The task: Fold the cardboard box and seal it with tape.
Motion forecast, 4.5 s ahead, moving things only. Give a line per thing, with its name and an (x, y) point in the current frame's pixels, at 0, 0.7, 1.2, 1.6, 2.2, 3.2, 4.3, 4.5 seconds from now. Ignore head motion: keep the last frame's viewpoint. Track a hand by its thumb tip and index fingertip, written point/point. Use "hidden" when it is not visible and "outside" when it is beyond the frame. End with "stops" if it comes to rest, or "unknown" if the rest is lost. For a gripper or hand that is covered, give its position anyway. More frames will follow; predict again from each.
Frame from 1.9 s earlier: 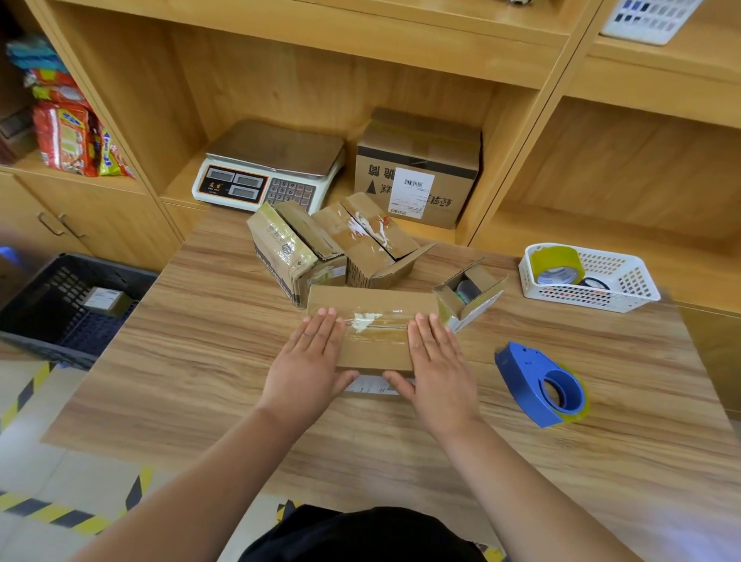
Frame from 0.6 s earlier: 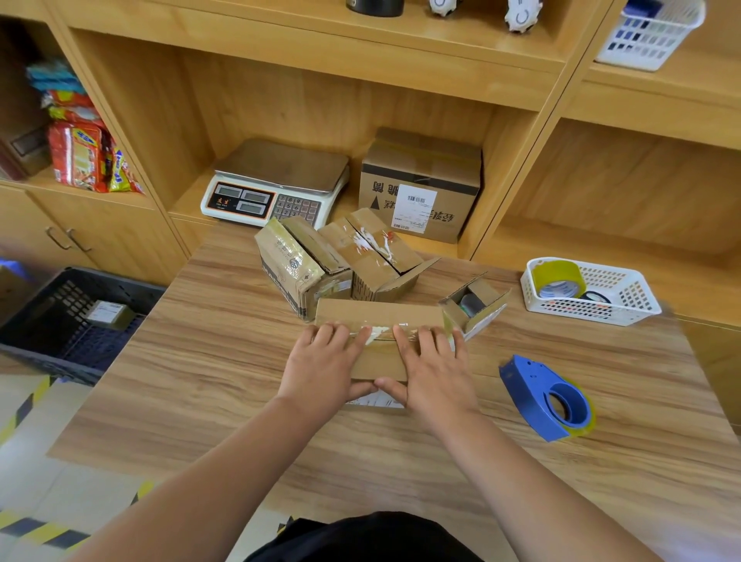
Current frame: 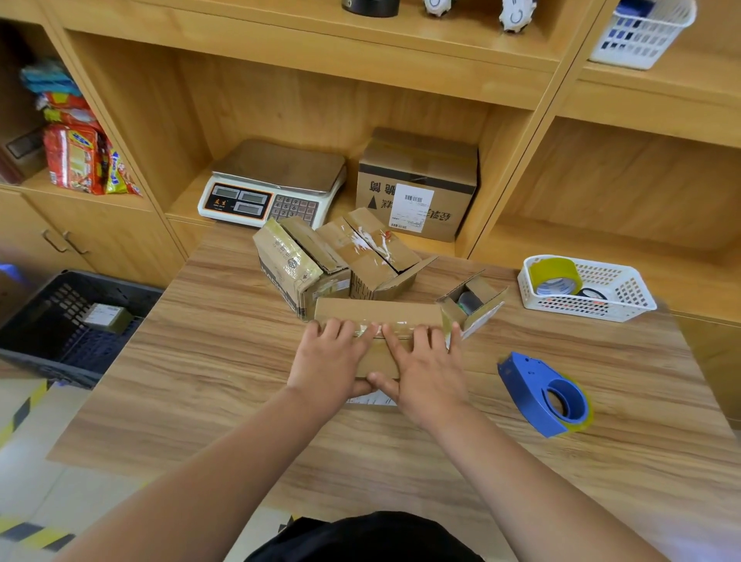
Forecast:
medium cardboard box with red print and shipping label: (377, 344) (377, 348) (376, 348) (377, 346) (379, 347) (374, 366) (375, 368) (377, 385)
left hand: (378, 378)/(370, 319) (354, 381)/(328, 347) (328, 341)/(310, 307) (318, 328)/(313, 327) (316, 346)/(315, 329) (310, 383)/(329, 385) (324, 379)/(325, 372) (324, 402)/(318, 384)
right hand: (370, 368)/(391, 328) (402, 365)/(430, 352) (422, 348)/(436, 317) (429, 345)/(447, 315) (428, 363)/(433, 346) (436, 399)/(435, 416) (431, 385)/(422, 385) (431, 405)/(421, 387)

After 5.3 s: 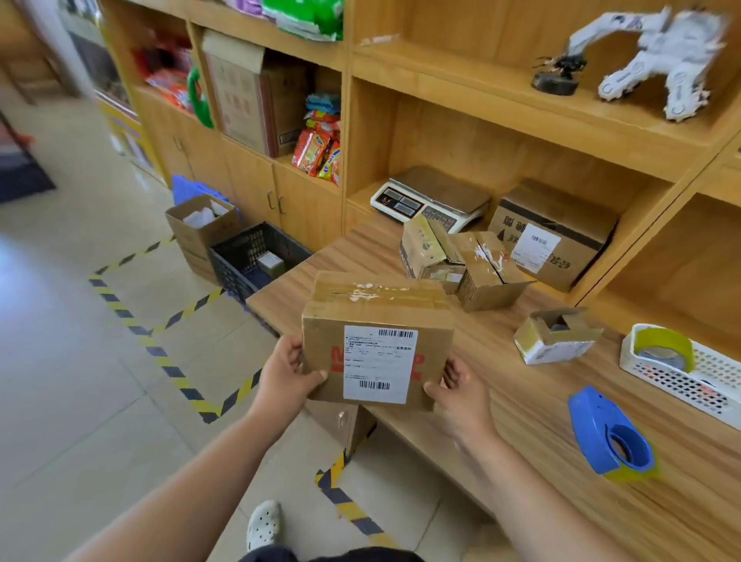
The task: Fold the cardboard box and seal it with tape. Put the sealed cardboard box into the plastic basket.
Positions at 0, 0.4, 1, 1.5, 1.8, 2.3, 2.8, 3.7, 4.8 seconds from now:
medium cardboard box with red print and shipping label: (377, 344) (257, 304) (141, 261) (142, 221) (163, 200) (197, 181) (215, 192) (249, 268) (250, 280)
left hand: (325, 375)/(316, 348) (192, 327)/(181, 305) (64, 250)/(59, 241) (86, 197)/(83, 193) (117, 170)/(114, 171) (155, 151)/(164, 145) (183, 162)/(194, 157) (238, 246)/(235, 243) (219, 241)/(223, 245)
right hand: (424, 390)/(430, 349) (293, 319)/(295, 287) (164, 257)/(164, 243) (165, 210)/(171, 204) (182, 187)/(190, 184) (204, 172)/(211, 169) (213, 184)/(221, 179) (247, 263)/(254, 261) (245, 252)/(248, 253)

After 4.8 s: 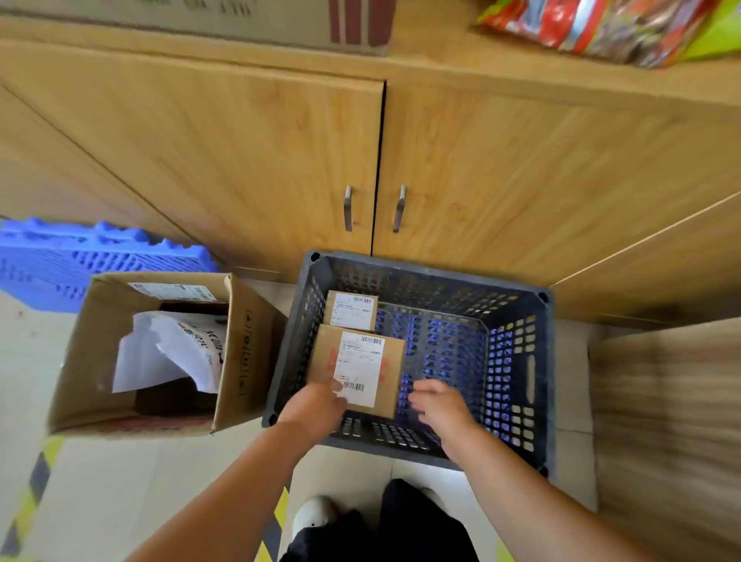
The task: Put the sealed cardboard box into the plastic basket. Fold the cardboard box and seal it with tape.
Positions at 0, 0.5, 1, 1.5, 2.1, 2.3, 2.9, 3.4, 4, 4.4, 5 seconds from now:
left hand: (320, 413)/(322, 401) (551, 449)/(540, 402) unknown
right hand: (411, 397)/(409, 387) outside unknown

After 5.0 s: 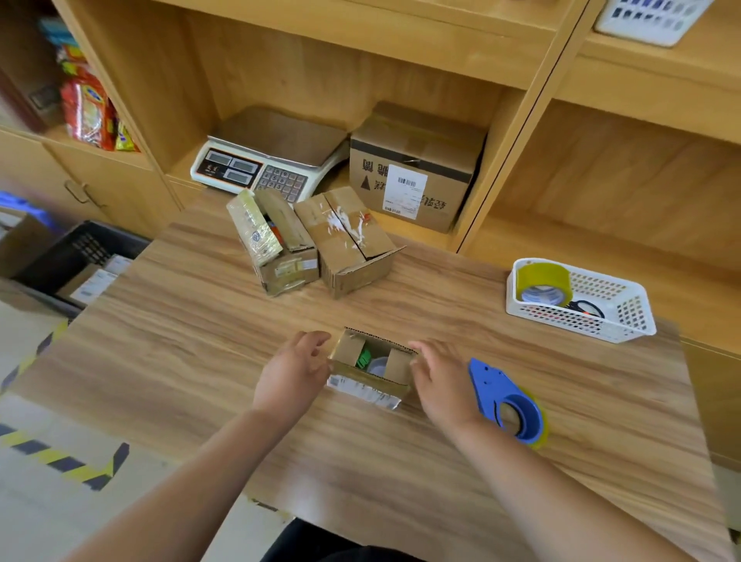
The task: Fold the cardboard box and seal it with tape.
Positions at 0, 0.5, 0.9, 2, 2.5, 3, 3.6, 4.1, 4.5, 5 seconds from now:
small narrow cardboard box: (370, 367) (370, 371) (370, 373) (367, 390) (366, 392) (344, 392) (348, 396) (340, 393) (323, 394) (335, 381)
left hand: (329, 361)/(329, 331) (336, 352)/(329, 315) (336, 359)/(328, 324) (330, 378)/(308, 379) (338, 376)/(346, 361) (354, 401)/(328, 373) (340, 388)/(314, 346) (320, 383)/(321, 344) (284, 383)/(294, 348) (300, 371)/(296, 348)
right hand: (415, 357)/(407, 339) (382, 376)/(391, 353) (388, 406)/(385, 376) (367, 381)/(382, 367) (371, 394)/(371, 387) (355, 391)/(354, 364) (345, 374)/(350, 336) (353, 379)/(361, 348) (341, 402)/(350, 386) (353, 386)/(353, 367)

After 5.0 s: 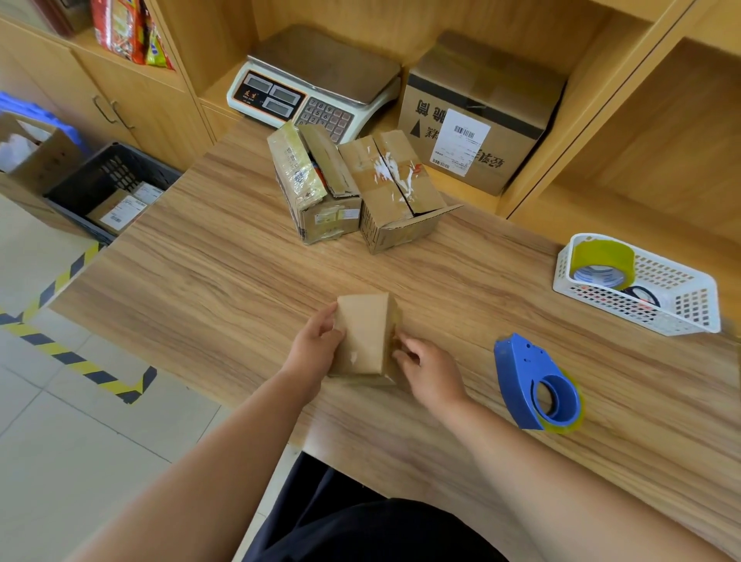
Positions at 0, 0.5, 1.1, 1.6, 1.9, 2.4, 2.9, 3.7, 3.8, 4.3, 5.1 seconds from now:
small narrow cardboard box: (366, 338) (364, 334) (345, 334) (336, 334) (340, 328) (350, 314) (348, 292) (399, 330) (403, 329) (427, 337) (435, 332)
left hand: (339, 326)/(335, 302) (350, 329)/(330, 308) (328, 338)/(330, 324) (335, 370)/(321, 334) (323, 374)/(324, 328) (336, 340)/(333, 307) (333, 318)/(330, 289) (358, 329)/(372, 309) (362, 334)/(382, 312) (404, 359)/(406, 318) (410, 351)/(439, 333)
right hand: (393, 349)/(392, 329) (378, 352)/(388, 319) (364, 359)/(360, 323) (357, 368)/(352, 320) (364, 352)/(358, 313) (379, 304)/(378, 283) (351, 327)/(373, 274) (423, 306)/(428, 313) (430, 308)/(441, 307) (451, 322)/(469, 315) (429, 370)/(452, 326)

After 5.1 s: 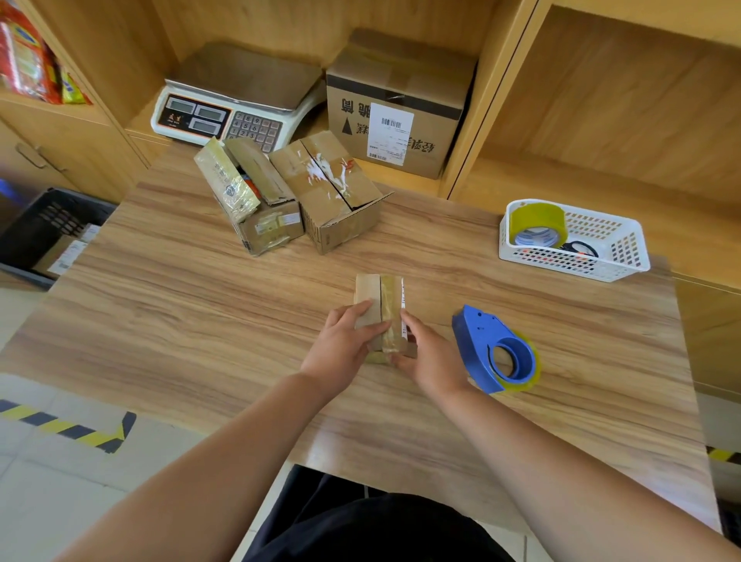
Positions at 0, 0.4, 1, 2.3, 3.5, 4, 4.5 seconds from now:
small narrow cardboard box: (381, 315) (381, 316) (386, 308) (396, 330) stops
blue tape dispenser: (494, 350) (494, 350) (493, 344) (484, 300) (458, 327) (468, 327) (455, 308)
left hand: (363, 339)/(387, 317) (369, 354)/(386, 316) (378, 340)/(390, 300) (395, 294)/(444, 286) (387, 289)/(397, 295) (366, 268)/(372, 287) (389, 273)/(389, 287)
right hand: (384, 354)/(400, 307) (388, 352)/(400, 305) (479, 363)/(495, 363) (505, 346)/(504, 317) (471, 350)/(498, 337) (479, 337)/(510, 334) (448, 303)/(487, 304)

